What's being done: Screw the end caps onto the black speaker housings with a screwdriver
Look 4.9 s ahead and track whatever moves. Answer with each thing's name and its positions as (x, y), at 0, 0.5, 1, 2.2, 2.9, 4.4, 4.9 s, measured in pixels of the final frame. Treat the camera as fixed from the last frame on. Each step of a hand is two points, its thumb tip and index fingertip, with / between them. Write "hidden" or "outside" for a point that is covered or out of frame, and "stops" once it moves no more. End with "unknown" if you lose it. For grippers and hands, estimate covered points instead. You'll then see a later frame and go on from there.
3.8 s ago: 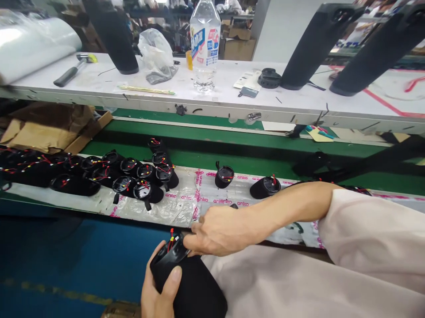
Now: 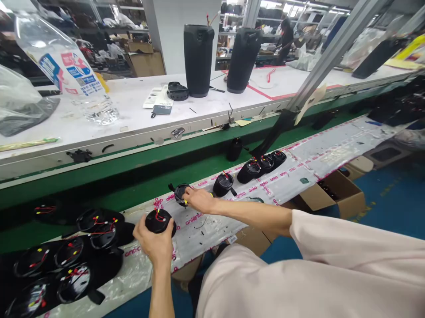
yellow and black screwdriver: (186, 201) (207, 185) (197, 201) (170, 286) (177, 300) hidden hidden
black speaker housing: (159, 224) (166, 219) stops
black speaker housing: (182, 195) (191, 205) (190, 198) (188, 202) stops
black speaker housing: (112, 235) (112, 235) (112, 235) outside outside hidden outside
left hand: (171, 217)/(143, 215) (170, 215)/(142, 214) (130, 237)/(103, 242) outside outside unknown
right hand: (186, 203)/(184, 199) (200, 199)/(199, 191) (196, 205)/(193, 202) outside/(152, 313) outside/(161, 289) (177, 301)/(183, 290) (182, 296)/(179, 292)

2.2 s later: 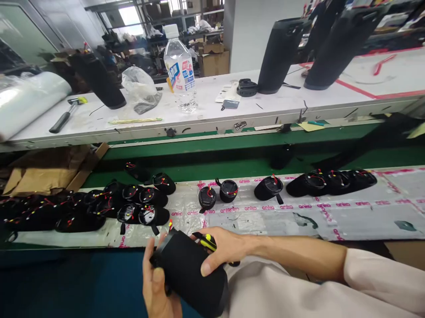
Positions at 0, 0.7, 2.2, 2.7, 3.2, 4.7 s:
yellow and black screwdriver: (208, 242) (210, 256) hidden hidden hidden (216, 235)
black speaker housing: (189, 272) (194, 271) hidden (205, 279) hidden (203, 295)
left hand: (156, 261)/(153, 242) (178, 262)/(174, 254) unknown
right hand: (201, 279)/(191, 253) (204, 306)/(198, 243) (210, 255)/(214, 252) (213, 255)/(211, 252) (205, 259)/(211, 249) (208, 257)/(201, 235)

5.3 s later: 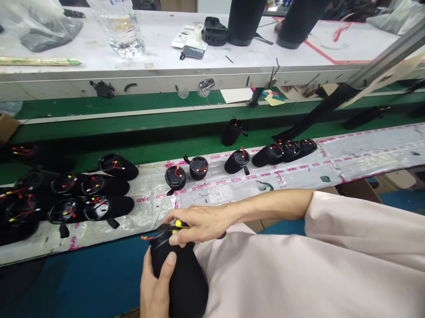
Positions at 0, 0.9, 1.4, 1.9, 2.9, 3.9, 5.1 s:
yellow and black screwdriver: (179, 224) (179, 224) (180, 226) (180, 234) (184, 229) (186, 191) (165, 187)
black speaker housing: (174, 277) (176, 276) hidden hidden (171, 264) (173, 155) (176, 161)
black speaker housing: (118, 166) (118, 166) (118, 166) (118, 166) (118, 166) (118, 166) (113, 215)
right hand: (172, 245)/(166, 228) (183, 236)/(179, 233) (189, 232)/(183, 236) (179, 242)/(180, 230) (184, 221)/(181, 219) (190, 189)/(188, 189) (156, 219)/(149, 180)

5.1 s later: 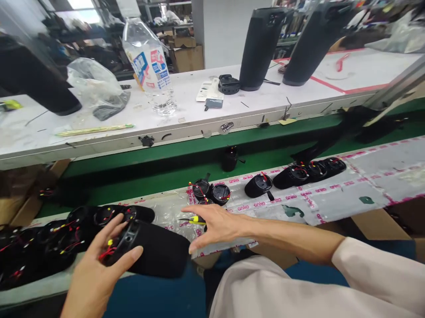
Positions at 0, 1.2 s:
yellow and black screwdriver: (196, 219) (199, 272)
right hand: (191, 255)/(180, 212) (199, 285)/(203, 270)

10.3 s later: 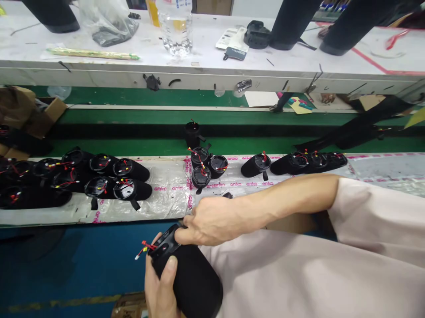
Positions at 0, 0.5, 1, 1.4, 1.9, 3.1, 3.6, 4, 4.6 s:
yellow and black screwdriver: (224, 197) (200, 156) (184, 134) (165, 135) (171, 192) (193, 234) (194, 236) (237, 198) (195, 221)
black speaker housing: hidden (171, 192) (180, 171) stops
black speaker housing: (193, 134) (193, 134) (184, 136) (145, 140) (161, 242) (187, 271) (189, 273) stops
right hand: (189, 234)/(187, 238) (196, 162)/(196, 158) (185, 141)/(184, 136) (165, 144)/(165, 141) (163, 210)/(158, 197) (190, 241)/(194, 229) (192, 244)/(195, 230) (202, 228)/(199, 230) (187, 239)/(179, 225)

